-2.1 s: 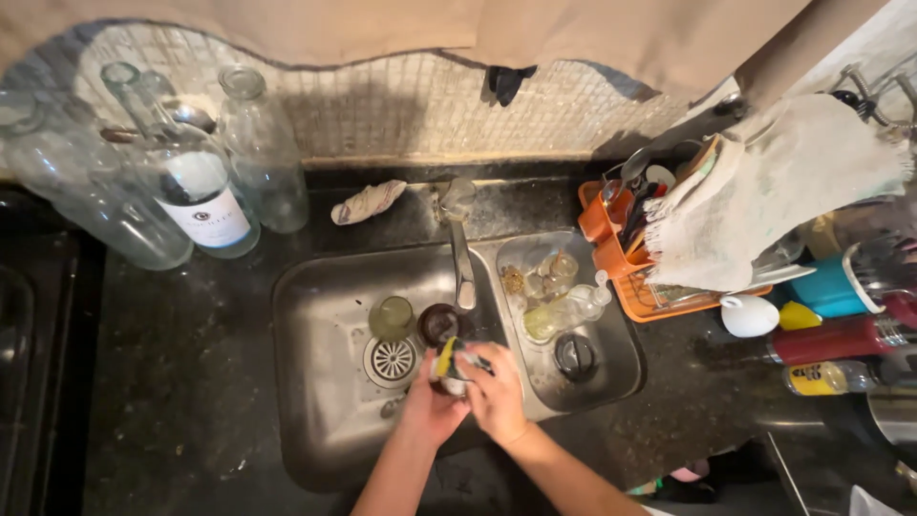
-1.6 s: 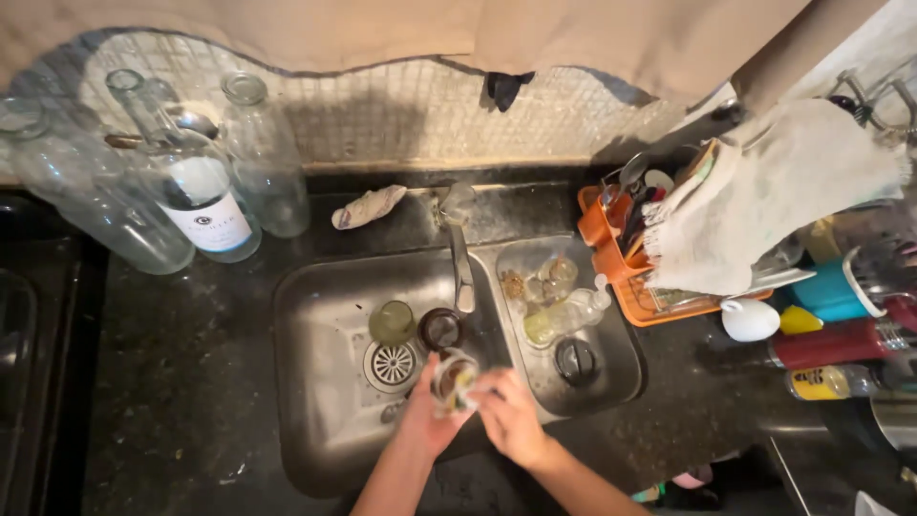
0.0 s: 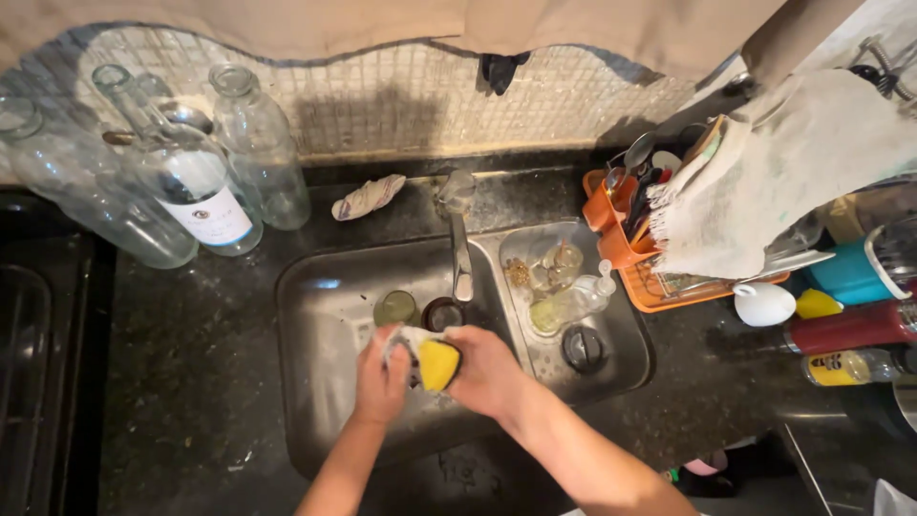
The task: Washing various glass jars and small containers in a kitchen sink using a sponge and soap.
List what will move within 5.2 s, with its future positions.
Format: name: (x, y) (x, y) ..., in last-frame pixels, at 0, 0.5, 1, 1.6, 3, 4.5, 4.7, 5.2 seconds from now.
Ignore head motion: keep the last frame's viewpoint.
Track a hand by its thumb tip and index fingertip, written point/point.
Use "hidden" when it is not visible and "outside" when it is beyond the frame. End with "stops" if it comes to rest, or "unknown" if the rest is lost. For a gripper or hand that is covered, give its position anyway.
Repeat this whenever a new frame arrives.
yellow and green sponge: (437, 364) hidden hidden (422, 364) hidden (430, 342) (467, 392) (459, 348)
small brown jar with soapy rim: (410, 357) (417, 366) (432, 358) (413, 373) (422, 359) (429, 390) (421, 384) (432, 383)
left hand: (401, 351)/(404, 330) (402, 333)/(423, 339) (441, 334)/(431, 342) (406, 326)/(424, 370) (415, 332)/(429, 346) (452, 414)/(431, 355) (445, 406)/(424, 347) (445, 399)/(430, 349)
right hand: (445, 330)/(433, 331) (419, 378)/(422, 356) (439, 322)/(440, 338) (432, 390)/(411, 379) (438, 359)/(435, 363) (460, 375)/(440, 370) (472, 389)/(460, 373) (427, 389)/(439, 346)

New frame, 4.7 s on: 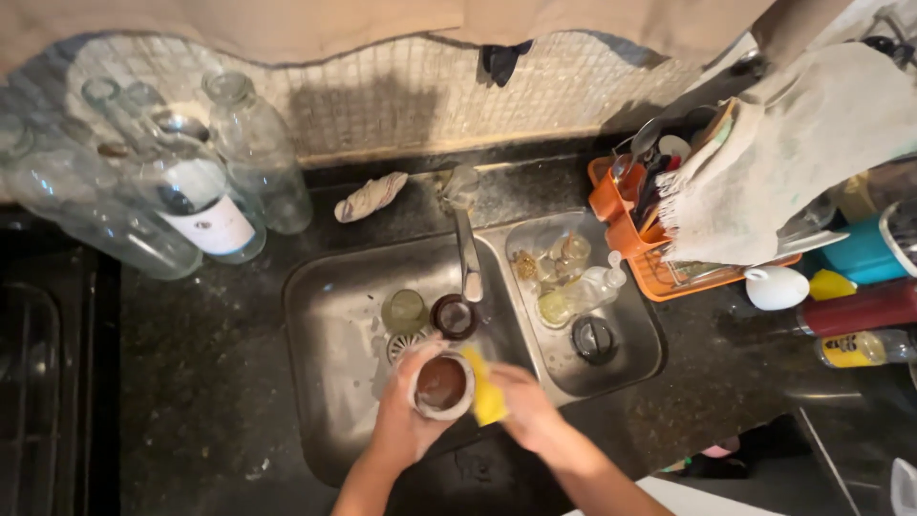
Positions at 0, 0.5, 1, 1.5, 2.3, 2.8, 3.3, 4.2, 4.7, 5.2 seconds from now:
yellow and green sponge: (484, 388) (478, 347) (495, 352) (515, 362) (517, 368) (514, 367) (511, 360) (519, 366) (539, 359) (499, 392)
small brown jar with soapy rim: (441, 384) (453, 384) (462, 399) (474, 406) (477, 417) (473, 416) (474, 410) (478, 414) (455, 374) (453, 375)
left hand: (466, 405)/(443, 348) (466, 398)/(451, 351) (486, 412)/(457, 366) (491, 421)/(470, 372) (496, 426)/(476, 382) (491, 425)/(472, 382) (491, 417)/(476, 376) (492, 426)/(484, 374) (473, 416)/(445, 333) (446, 431)/(470, 339)
right hand: (489, 385)/(477, 370) (448, 390)/(458, 346) (461, 390)/(470, 351) (475, 401)/(487, 360) (485, 410)/(492, 356) (476, 404)/(484, 358) (472, 393)/(485, 355) (488, 404)/(496, 373) (539, 372)/(552, 312) (499, 413)/(507, 365)

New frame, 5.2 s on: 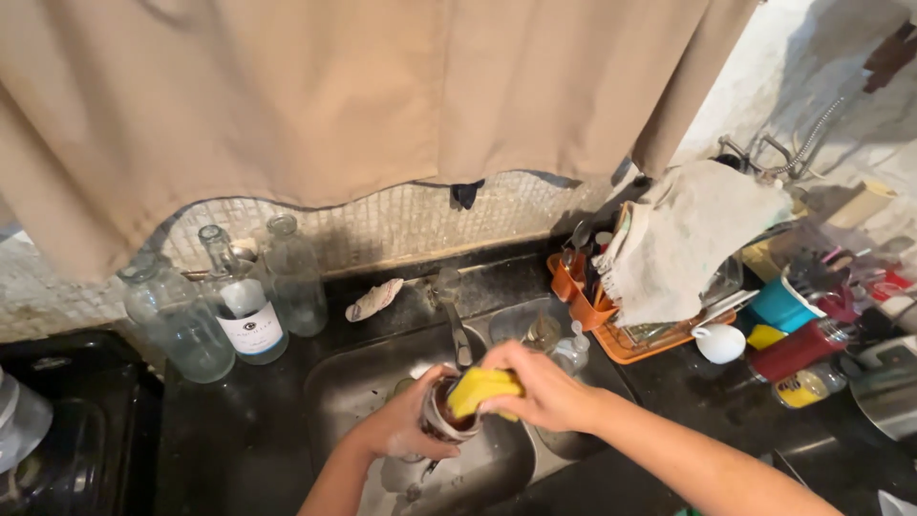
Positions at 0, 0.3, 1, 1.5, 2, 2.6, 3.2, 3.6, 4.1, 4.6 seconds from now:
yellow and green sponge: (481, 391) (472, 405) (484, 404) (450, 425) (471, 421) hidden hidden (494, 423) hidden hidden
small brown jar with soapy rim: (450, 409) (449, 414) (450, 395) (444, 425) (439, 411) (433, 427) (460, 422) (406, 412) (396, 462) (394, 462)
left hand: (449, 454)/(460, 380) (445, 459)/(470, 403) (446, 395)/(453, 363) (441, 471)/(462, 423) (439, 431)/(441, 378) (435, 470)/(449, 398) (494, 452)/(461, 387) (436, 434)/(396, 388) (385, 462)/(384, 438) (400, 495)/(385, 441)
right hand: (483, 406)/(484, 371) (497, 420)/(475, 415) (467, 396)/(456, 397) (470, 434)/(459, 423) (456, 424)/(438, 418) (444, 435)/(435, 427) (472, 414)/(456, 399) (502, 424)/(492, 418) (475, 422)/(467, 401) (473, 406)/(464, 399)

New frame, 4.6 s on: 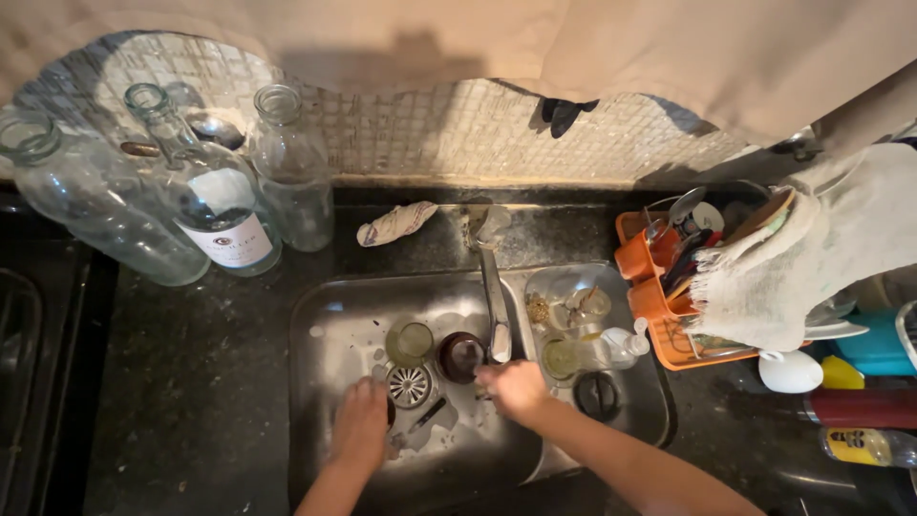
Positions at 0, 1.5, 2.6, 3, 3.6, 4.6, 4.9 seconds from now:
yellow and green sponge: hidden (516, 501) outside outside outside outside (539, 504)
small brown jar with soapy rim: (385, 411) (374, 436) stops
small brown glass cup: (461, 355) (480, 451) (500, 477) (497, 475) (500, 472) (498, 474) (481, 461)
small white sticker: hidden (491, 470) (514, 511) (502, 482) (512, 493) (517, 491) (542, 466)
left hand: (385, 444)/(380, 386) (501, 501)/(496, 433) outside/(532, 476) outside/(527, 473) outside/(527, 467) outside/(526, 469) outside/(509, 442)
right hand: (489, 382)/(480, 369) (521, 469)/(508, 429) (527, 503)/(524, 463) (520, 499)/(520, 461) (521, 509)/(516, 479) (528, 504)/(519, 466) (545, 476)/(541, 429)

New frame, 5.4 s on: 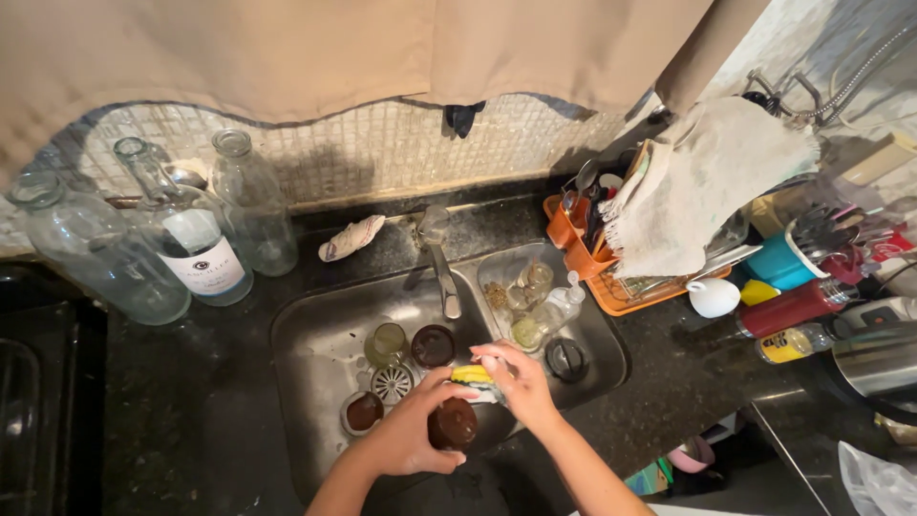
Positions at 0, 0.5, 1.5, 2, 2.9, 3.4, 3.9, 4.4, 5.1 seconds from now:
yellow and green sponge: (474, 381) (440, 367) (457, 377) (460, 381) (445, 382) (454, 391) (506, 361) (441, 372) (443, 380)
small brown glass cup: (451, 423) (412, 414) (428, 423) (430, 425) (430, 381) (445, 370) (425, 355) (433, 379) (435, 361)
left hand: (454, 465)/(472, 400) (421, 451)/(430, 385) (433, 461)/(444, 396) (435, 461)/(446, 398) (454, 415)/(429, 333) (470, 407)/(436, 312) (447, 366)/(426, 318) (421, 337)/(444, 363) (421, 338)/(445, 339)
right hand: (487, 363)/(474, 353) (537, 441)/(517, 431) (512, 447)/(511, 439) (522, 472)/(516, 442) (456, 400)/(448, 379) (464, 399)/(457, 384) (517, 368)/(509, 360) (452, 395)/(447, 383) (458, 400)/(444, 392)

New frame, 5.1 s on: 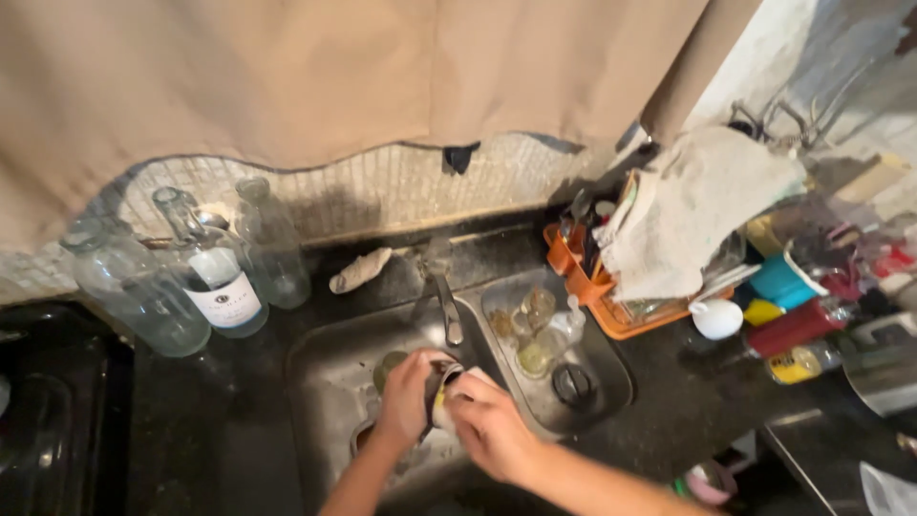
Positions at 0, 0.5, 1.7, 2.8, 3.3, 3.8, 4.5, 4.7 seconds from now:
yellow and green sponge: (444, 406) (438, 378) (460, 369) (468, 387) (459, 359) (476, 385) (450, 381) (462, 392)
small brown glass cup: (438, 390) (439, 420) (440, 386) (454, 384) (443, 383) (412, 371) (436, 384) (431, 384)
left hand: (425, 367)/(448, 368) (426, 371)/(445, 402) (426, 373)/(434, 355) (438, 375)/(451, 352) (420, 350)/(442, 374) (381, 361)/(407, 342) (416, 364)/(427, 360) (415, 376)/(430, 359)
right hand: (460, 426)/(445, 417) (458, 407)/(419, 375) (463, 380)/(451, 363) (470, 387)/(462, 389) (455, 365)/(456, 353) (505, 355)/(460, 377) (451, 407)/(433, 385) (450, 388)/(437, 375)

